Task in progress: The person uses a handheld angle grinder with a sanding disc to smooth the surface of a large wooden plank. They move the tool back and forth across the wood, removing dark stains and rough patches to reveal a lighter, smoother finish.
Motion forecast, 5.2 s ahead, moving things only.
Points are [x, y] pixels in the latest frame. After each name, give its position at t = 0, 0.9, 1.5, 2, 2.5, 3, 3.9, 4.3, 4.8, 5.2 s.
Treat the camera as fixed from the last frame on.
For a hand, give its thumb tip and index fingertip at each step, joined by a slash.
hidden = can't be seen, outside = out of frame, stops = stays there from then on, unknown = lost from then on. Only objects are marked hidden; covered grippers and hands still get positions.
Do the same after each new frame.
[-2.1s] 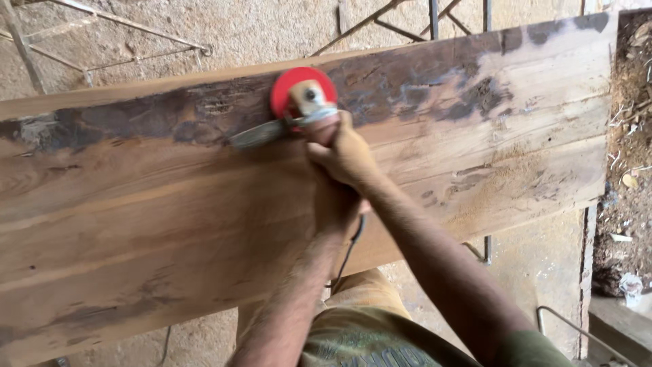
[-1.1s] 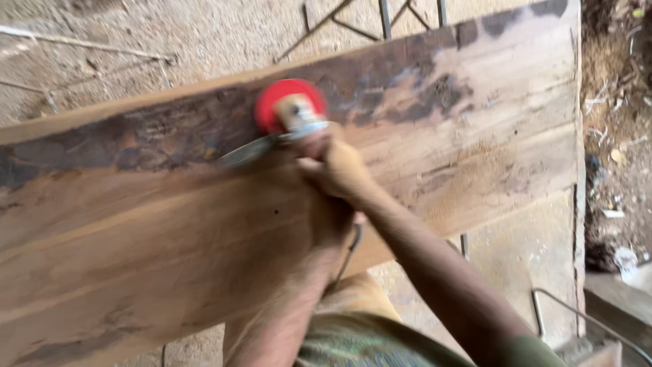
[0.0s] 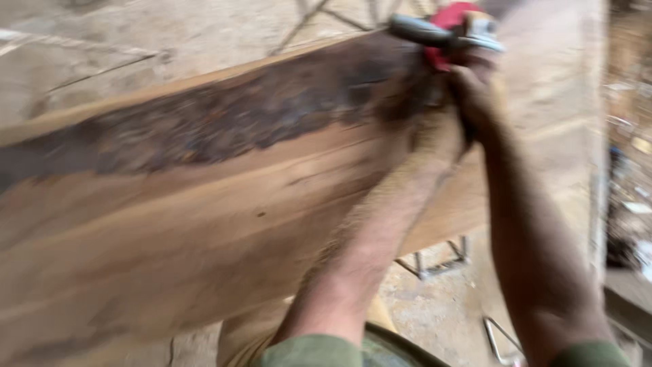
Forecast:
angle grinder with red sanding disc: [471, 43] [367, 111] [350, 126] [353, 140] [229, 199] [337, 157] [193, 246] [204, 261] [316, 229] [412, 196]
left hand: [464, 126]/[435, 94] [383, 179]/[352, 153] [381, 194]/[351, 177] [388, 198]/[355, 174] [290, 243]/[261, 218] [370, 233]/[339, 198] [241, 292]/[221, 273] [262, 302]/[228, 283] [361, 292]/[322, 263] [420, 271]/[387, 230]
right hand: [432, 85]/[429, 76] [350, 140]/[365, 122] [340, 159]/[367, 134] [347, 167]/[370, 142] [232, 238]/[248, 221] [330, 194]/[345, 173] [198, 281]/[224, 251] [206, 301]/[233, 249] [313, 262]/[335, 232] [396, 219]/[411, 206]

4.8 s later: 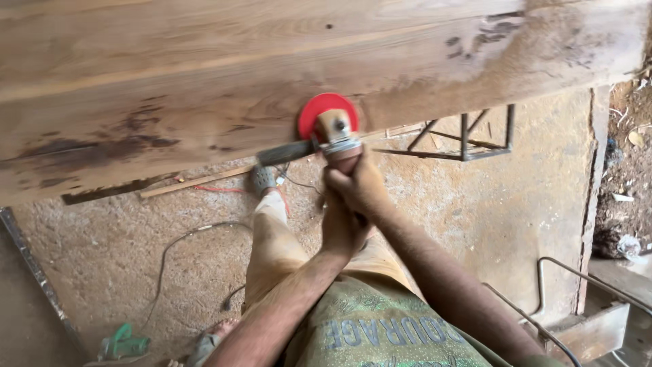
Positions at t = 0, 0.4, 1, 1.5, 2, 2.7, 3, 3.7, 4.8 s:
angle grinder with red sanding disc: [337, 139] [438, 117] [199, 154] [424, 102] [468, 102] [213, 156] [309, 148] [463, 122] [251, 149]
left hand: [378, 202]/[341, 172] [437, 191]/[408, 152] [276, 199]/[251, 176] [454, 174]/[414, 139] [472, 173]/[438, 132] [278, 197]/[240, 181] [366, 201]/[323, 176] [482, 190]/[458, 176] [318, 193]/[294, 174]
right hand: [332, 173]/[355, 148] [418, 141]/[434, 132] [208, 189]/[233, 150] [410, 131]/[436, 112] [451, 125]/[454, 110] [225, 195]/[244, 155] [309, 185]/[329, 146] [449, 149]/[465, 136] [262, 186]/[284, 147]

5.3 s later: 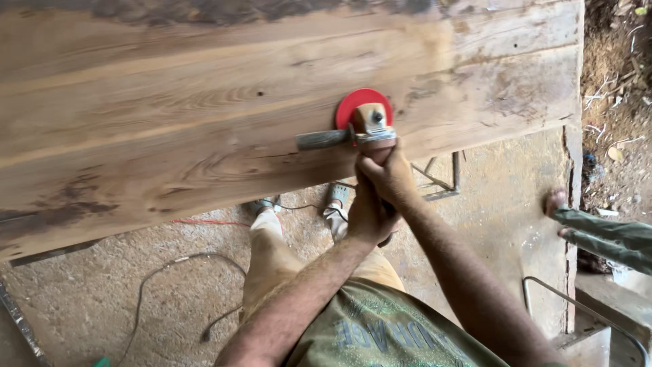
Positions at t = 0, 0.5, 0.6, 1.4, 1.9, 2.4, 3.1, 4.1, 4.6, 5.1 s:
angle grinder with red sanding disc: [372, 131] [384, 135] [341, 140] [248, 138] [357, 110] [432, 94] [122, 156] [422, 79] [352, 103] [150, 175]
left hand: [407, 197]/[360, 157] [395, 202]/[368, 170] [361, 203]/[342, 184] [312, 196]/[261, 170] [399, 177]/[359, 144] [441, 170]/[403, 131] [225, 202]/[189, 188] [423, 122]/[429, 112] [380, 171]/[339, 137] [243, 208]/[189, 202]
right hand: [362, 158]/[390, 135] [369, 158]/[372, 149] [328, 165]/[333, 155] [250, 173]/[276, 132] [352, 143]/[377, 117] [415, 118]/[429, 105] [137, 196]/[165, 152] [408, 107]/[424, 93] [339, 132]/[360, 118] [165, 212]/[183, 166]

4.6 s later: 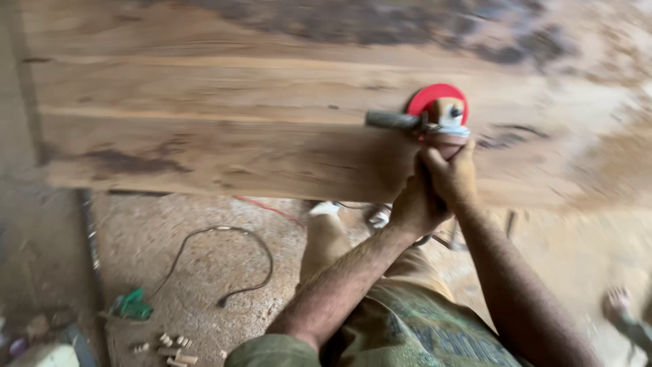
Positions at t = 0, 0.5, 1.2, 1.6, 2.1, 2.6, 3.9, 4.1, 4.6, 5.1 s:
angle grinder with red sanding disc: [444, 125] [249, 137] [433, 135] [514, 136] [473, 158] [307, 176] [432, 168] [341, 178] [486, 181] [546, 187]
left hand: [454, 194]/[423, 153] [313, 190]/[270, 171] [467, 206]/[429, 166] [539, 201]/[512, 169] [478, 229]/[452, 194] [359, 225]/[327, 204] [445, 233]/[433, 209] [388, 228]/[374, 206] [511, 249]/[484, 209] [548, 255]/[524, 225]
right hand: [422, 149]/[443, 142] [253, 172]/[278, 138] [422, 165]/[448, 142] [495, 163]/[525, 147] [453, 181]/[471, 168] [309, 210]/[333, 179] [413, 196]/[434, 181] [342, 211]/[368, 176] [471, 206]/[499, 190] [527, 203]/[538, 195]

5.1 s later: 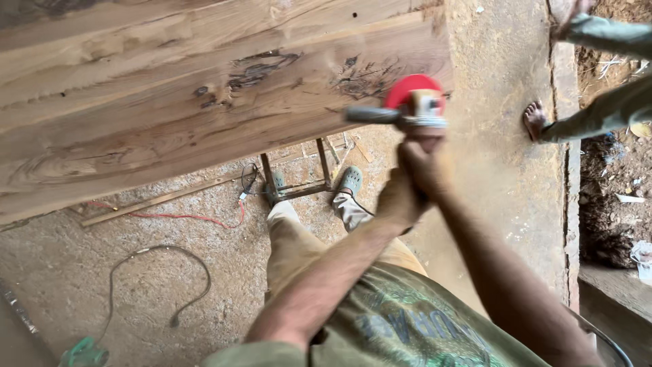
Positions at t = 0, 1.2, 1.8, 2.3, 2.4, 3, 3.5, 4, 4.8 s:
angle grinder with red sanding disc: [421, 116] [407, 95] [408, 91] [404, 123] [416, 112] [293, 129] [291, 117] [409, 87] [243, 128]
left hand: [436, 189]/[411, 163] [429, 166]/[412, 129] [425, 159]/[415, 126] [433, 192]/[412, 153] [433, 185]/[416, 155] [340, 185]/[326, 162] [350, 177]/[315, 149] [430, 161]/[395, 131] [316, 179]/[281, 155]
right hand: [407, 140]/[421, 127] [392, 126]/[415, 115] [397, 121]/[419, 107] [392, 155]/[414, 144] [401, 142]/[420, 128] [292, 164]/[317, 138] [292, 153]/[317, 121] [393, 116]/[410, 104] [249, 165]/[269, 132]

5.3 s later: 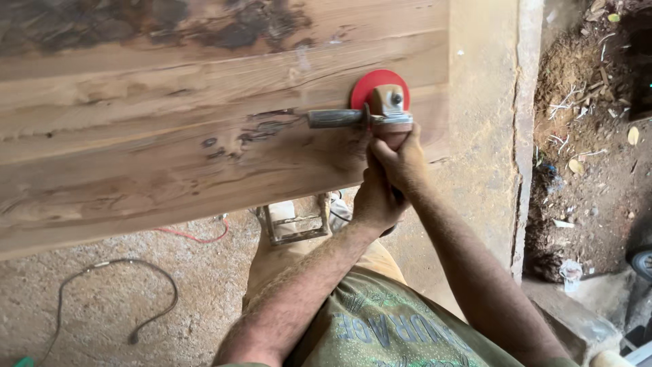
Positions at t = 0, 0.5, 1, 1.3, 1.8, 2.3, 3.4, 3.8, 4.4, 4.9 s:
angle grinder with red sanding disc: [388, 114] [381, 114] [353, 107] [431, 103] [275, 143] [435, 110] [431, 121] [431, 151] [305, 160] [364, 159]
left hand: [416, 181]/[380, 144] [402, 188]/[389, 168] [388, 177]/[364, 149] [447, 171]/[411, 137] [344, 194]/[320, 171] [450, 179]/[423, 150] [444, 189]/[419, 144] [427, 218]/[404, 169] [355, 221]/[333, 200] [393, 229]/[362, 194]
right hand: [375, 139]/[404, 121] [364, 146]/[375, 123] [346, 140]/[372, 120] [415, 127]/[442, 115] [290, 175]/[310, 135] [419, 135]/[444, 120] [414, 143]/[435, 137] [414, 167]/[432, 164] [308, 195]/[319, 184] [355, 188]/[381, 162]

